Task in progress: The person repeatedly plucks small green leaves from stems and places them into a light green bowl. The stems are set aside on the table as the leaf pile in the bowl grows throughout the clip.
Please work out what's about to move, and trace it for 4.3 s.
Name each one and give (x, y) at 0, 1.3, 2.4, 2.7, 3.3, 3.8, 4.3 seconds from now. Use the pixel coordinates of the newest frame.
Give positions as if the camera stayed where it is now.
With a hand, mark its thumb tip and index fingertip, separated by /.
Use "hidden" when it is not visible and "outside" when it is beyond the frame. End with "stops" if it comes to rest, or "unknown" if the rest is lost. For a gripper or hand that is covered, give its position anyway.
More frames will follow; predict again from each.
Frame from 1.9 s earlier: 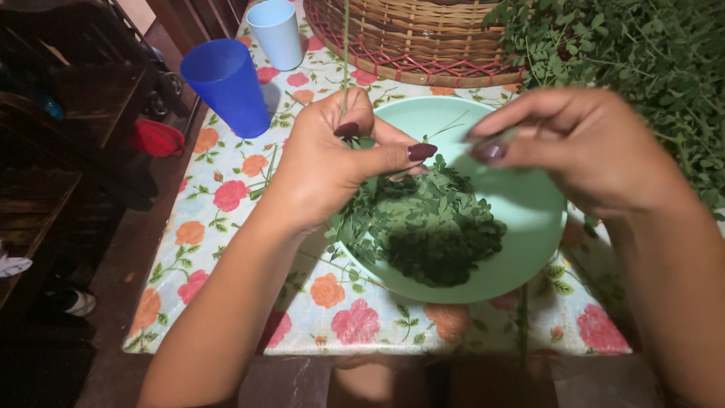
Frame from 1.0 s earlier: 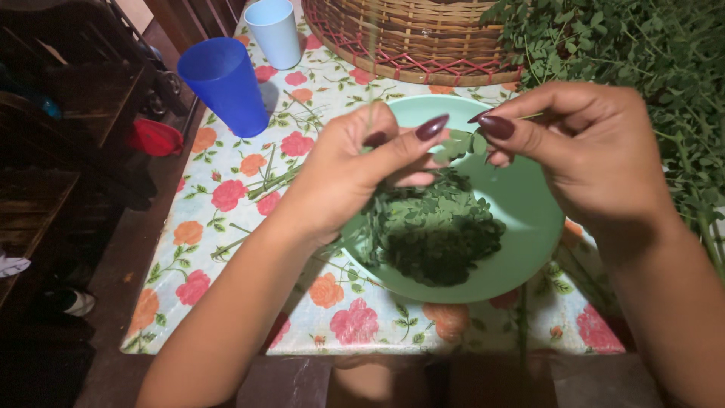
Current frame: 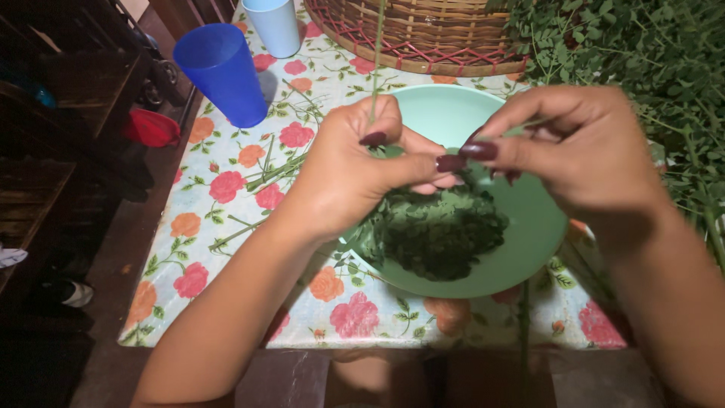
long leafy green stem: (373, 113) (365, 111) (368, 110) (385, 119) (390, 135) (479, 108) (460, 107)
small leafy sprig: (467, 162) (466, 144) (465, 153) (463, 162) hidden hidden hidden
left hand: (438, 157)/(406, 149) (421, 151)/(393, 142) (422, 156)/(369, 137) (441, 164)/(387, 150) (447, 173)/(400, 154) (440, 125)/(431, 88) (415, 124)/(418, 110)
right hand: (490, 151)/(488, 137) (512, 136)/(503, 134) (502, 128)/(491, 134) (475, 150)/(471, 151) (538, 101)/(545, 63) (559, 74)/(538, 88) (596, 53)/outside

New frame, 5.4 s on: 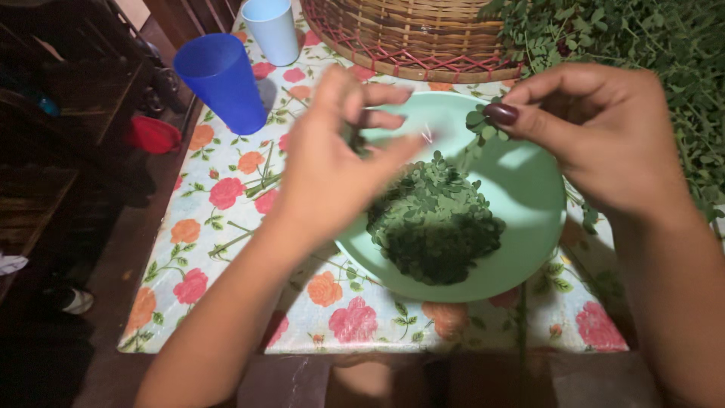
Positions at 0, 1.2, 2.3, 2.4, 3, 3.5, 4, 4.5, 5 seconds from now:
long leafy green stem: (356, 127) (369, 114) (341, 101) (343, 104) (346, 103) (378, 116) (374, 112) (430, 119) (437, 127)
small leafy sprig: (481, 125) (460, 151) (428, 143) (428, 143) (494, 169) (550, 111) (570, 79) (466, 158) (460, 185)
left hand: (414, 131)/(365, 114) (425, 158)/(377, 139) (401, 137)/(347, 127) (406, 141)/(352, 132) (403, 142)/(344, 134) (421, 150)/(389, 151) (413, 142)/(374, 146) (439, 167)/(413, 144) (437, 163)/(417, 148)
right hand: (511, 113)/(506, 104) (487, 135)/(477, 125) (503, 125)/(493, 105) (494, 129)/(476, 110) (494, 143)/(483, 144) (545, 84)/(542, 74) (585, 38)/(564, 33) (501, 98)/(451, 100) (491, 111)/(434, 120)

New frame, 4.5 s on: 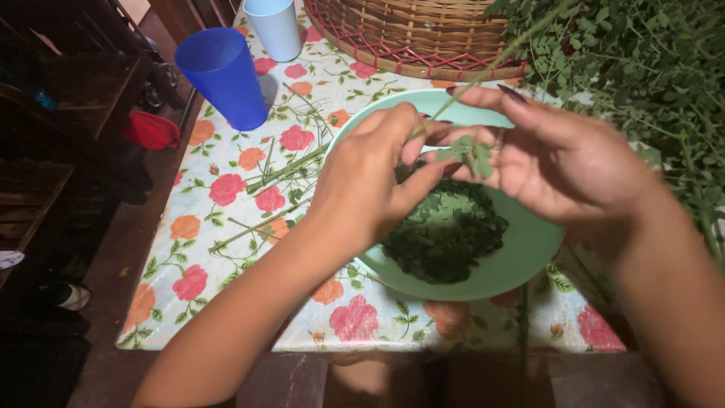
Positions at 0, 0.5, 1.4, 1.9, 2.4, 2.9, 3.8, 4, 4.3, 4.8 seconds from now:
long leafy green stem: (436, 116) (444, 123) (398, 110) (389, 113) (368, 112) (381, 116) (377, 117) (376, 115) (367, 108) (364, 112)
small leafy sprig: (471, 155) (466, 182) (454, 143) (466, 152) (443, 142) hidden hidden hidden hidden hidden
left hand: (445, 164)/(419, 140) (443, 160)/(423, 145) (436, 145)/(412, 127) (441, 154)/(390, 150) (430, 143)/(375, 139) (445, 160)/(381, 143) (436, 168)/(379, 144) (430, 162)/(375, 143) (437, 139)/(376, 133) (438, 144)/(375, 138)
right hand: (508, 94)/(456, 96) (498, 108)/(439, 117) (483, 147)/(474, 146) (492, 151)/(483, 153) (503, 166)/(491, 115) (478, 159)/(483, 148) (554, 83)/(561, 94) (555, 81)/(560, 91) (531, 103)/(534, 100) (481, 151)/(483, 124)

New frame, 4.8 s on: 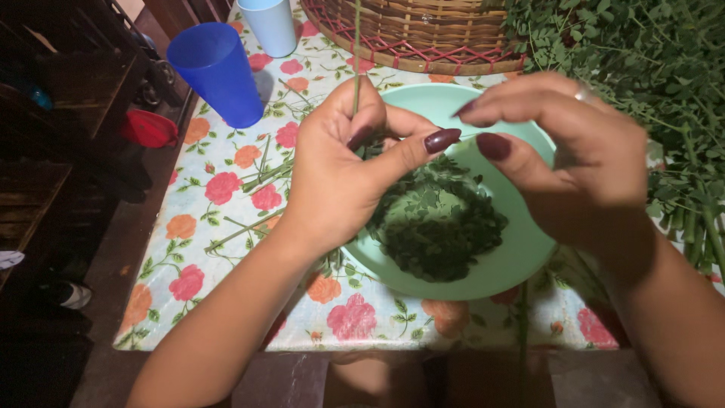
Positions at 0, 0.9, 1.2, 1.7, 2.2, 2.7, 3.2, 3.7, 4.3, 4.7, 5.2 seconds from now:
long leafy green stem: (356, 108) (278, 69) (235, 62) (423, 149) (435, 107) (432, 138) (363, 126) (380, 115) (396, 121) (382, 118) (372, 114)
small leafy sprig: hidden hidden hidden hidden hidden hidden (477, 118) (472, 127) (441, 189) (445, 190) (447, 183)
left hand: (431, 140)/(367, 135) (348, 97)/(292, 99) (285, 86)/(241, 88) (434, 173)/(404, 128) (400, 129)/(393, 112) (405, 132)/(414, 131) (435, 158)/(382, 119) (438, 163)/(388, 155) (431, 197)/(398, 166) (423, 185)/(383, 152) (420, 175)/(375, 146)
right hand: (475, 147)/(476, 120) (464, 173)/(461, 159) (467, 180)/(466, 156) (466, 130)/(475, 116) (497, 109)/(500, 103) (477, 132)/(482, 127) (517, 96)/(517, 86) (519, 105)/(515, 101) (466, 189)/(445, 174) (460, 201)/(450, 181) (466, 186)/(451, 167)

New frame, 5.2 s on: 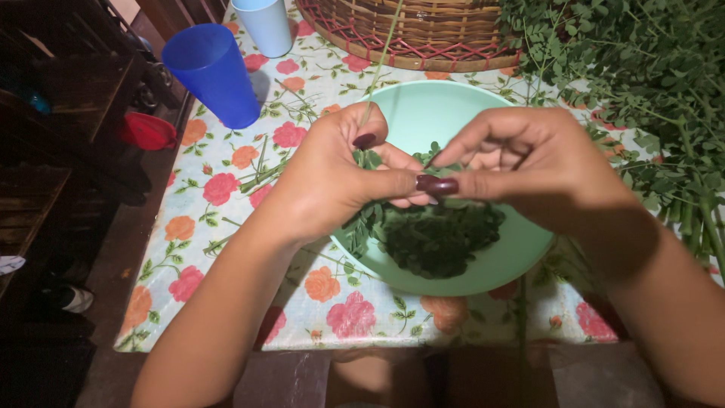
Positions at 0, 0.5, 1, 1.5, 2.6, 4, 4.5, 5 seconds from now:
long leafy green stem: (366, 113) (378, 118) (381, 121) (380, 120) (351, 111) (367, 115) (342, 104) (355, 107)
small leafy sprig: (442, 181) (435, 194) (446, 188) (446, 187) (454, 160) (471, 169) (484, 140) (449, 158)
left hand: (415, 174)/(370, 145) (420, 176)/(406, 143) (425, 191)/(383, 154) (425, 179)/(403, 153) (415, 152)/(366, 139) (435, 157)/(384, 148) (406, 137)/(359, 132) (424, 150)/(372, 137)
right hand: (461, 184)/(446, 165) (468, 178)/(459, 170) (470, 178)/(455, 175) (488, 167)/(470, 160) (480, 153)/(468, 144) (472, 150)/(469, 150) (496, 124)/(490, 119) (467, 153)/(453, 114)

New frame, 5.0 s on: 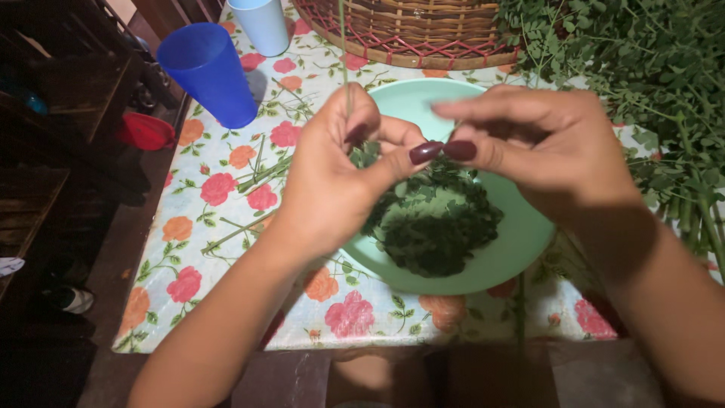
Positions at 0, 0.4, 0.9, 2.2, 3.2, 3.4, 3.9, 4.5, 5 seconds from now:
long leafy green stem: (348, 104) (365, 114) (385, 127) (431, 117) (410, 139) (439, 124) (365, 115) (352, 113) (334, 108)
small leafy sprig: (444, 155) (464, 143) hidden hidden hidden hidden hidden hidden hidden
small leafy sprig: hidden hidden hidden hidden (466, 117) (460, 127) (457, 172) (432, 158) (440, 161)
left hand: (418, 147)/(365, 135) (435, 168)/(379, 146) (445, 171)/(395, 156) (393, 125)/(387, 117) (359, 99)/(364, 112) (420, 144)/(397, 136) (425, 172)/(383, 152) (417, 164)/(367, 146) (408, 148)/(363, 130)
right hand: (462, 150)/(447, 110) (485, 115)/(482, 114) (551, 56)/(570, 10) (534, 72)/(552, 41) (508, 97)/(500, 95) (505, 104)/(495, 106) (475, 153)/(442, 112) (468, 166)/(451, 152) (468, 161)/(459, 149)

